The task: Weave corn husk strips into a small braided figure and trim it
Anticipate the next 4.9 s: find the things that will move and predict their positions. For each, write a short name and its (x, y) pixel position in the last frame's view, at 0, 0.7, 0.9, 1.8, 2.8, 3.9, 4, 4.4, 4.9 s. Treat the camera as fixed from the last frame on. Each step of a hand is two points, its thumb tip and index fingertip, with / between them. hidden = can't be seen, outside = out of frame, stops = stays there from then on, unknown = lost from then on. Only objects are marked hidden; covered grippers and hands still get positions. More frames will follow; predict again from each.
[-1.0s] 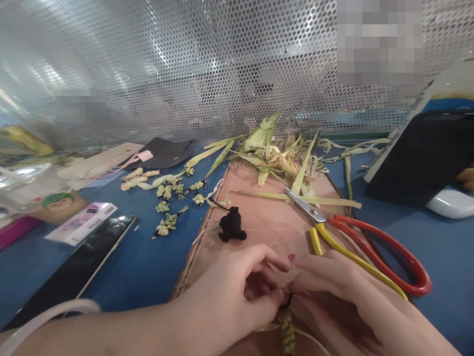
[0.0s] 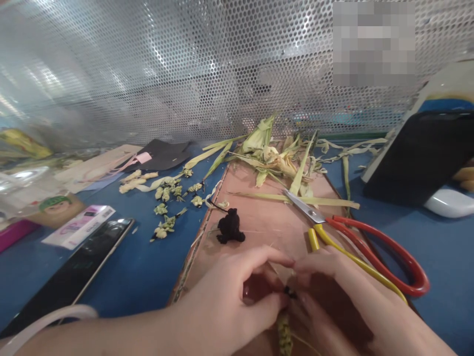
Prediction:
braided corn husk figure with black ties: (284, 331) (291, 337) (292, 333) (293, 326) (286, 323) (286, 321) (288, 323) (293, 327) (296, 326)
left hand: (284, 299)/(298, 272) (284, 299)/(298, 257) (285, 297)/(299, 258) (283, 298)/(300, 293) (279, 297)/(284, 295) (283, 292)/(290, 295) (283, 291)/(291, 297) (287, 299)/(294, 297) (284, 292)/(295, 301)
right hand: (307, 298)/(290, 276) (304, 300)/(297, 306) (306, 299)/(300, 307) (302, 291)/(305, 306) (302, 292)/(301, 303) (300, 292)/(296, 297) (300, 292)/(296, 298) (300, 293)/(302, 302) (300, 292)/(298, 303)

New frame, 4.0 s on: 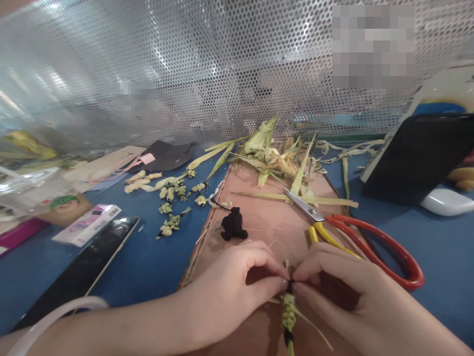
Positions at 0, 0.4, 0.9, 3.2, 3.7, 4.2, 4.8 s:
braided corn husk figure with black ties: (289, 312) (294, 316) (297, 315) (294, 329) (295, 331) (293, 339) (295, 339)
left hand: (285, 283)/(293, 289) (288, 291)/(295, 289) (285, 284)/(295, 293) (278, 312)/(300, 323) (276, 310)/(290, 330) (280, 322)/(288, 312) (287, 320)/(281, 340)

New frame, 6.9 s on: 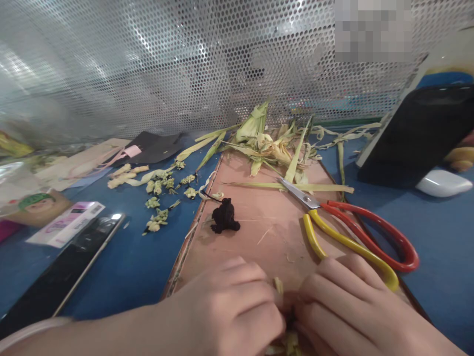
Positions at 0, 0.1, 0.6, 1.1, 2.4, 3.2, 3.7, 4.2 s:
braided corn husk figure with black ties: (291, 342) (290, 341) (288, 340) hidden (295, 348) (273, 325) (270, 314) (274, 315)

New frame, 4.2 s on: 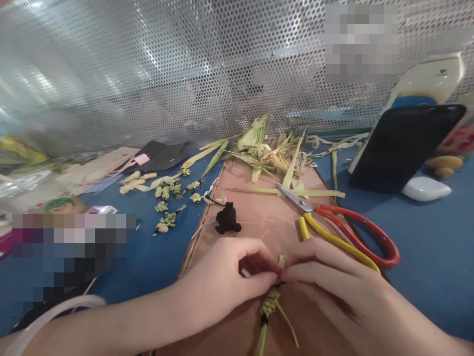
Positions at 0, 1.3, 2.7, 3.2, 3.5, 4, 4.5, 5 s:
braided corn husk figure with black ties: (270, 302) (270, 315) stops
left hand: (277, 278)/(280, 279) (278, 288)/(283, 285) (278, 287)/(284, 285) (278, 287)/(285, 285) (277, 286)/(283, 284) (278, 283)/(280, 283) (280, 293)/(282, 286) (284, 305)/(285, 293)
right hand: (300, 279)/(280, 281) (291, 283)/(290, 290) (305, 290)/(299, 296) (302, 289)/(302, 303) (305, 290)/(301, 309) (301, 288)/(296, 290) (304, 287)/(300, 299) (308, 292)/(302, 301)

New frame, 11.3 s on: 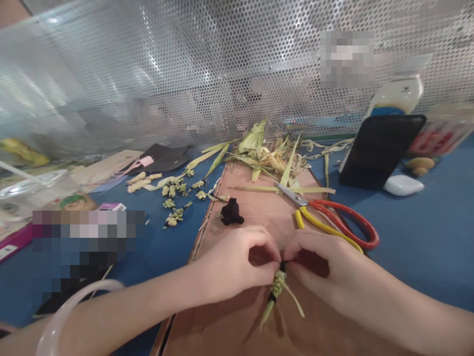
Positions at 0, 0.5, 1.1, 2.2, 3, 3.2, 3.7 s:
right hand: (298, 263)/(289, 268) (294, 263)/(286, 265) (289, 264)/(285, 266) (300, 270)/(298, 274) (296, 266)/(285, 272) (296, 265)/(287, 272) (300, 267)/(292, 275)

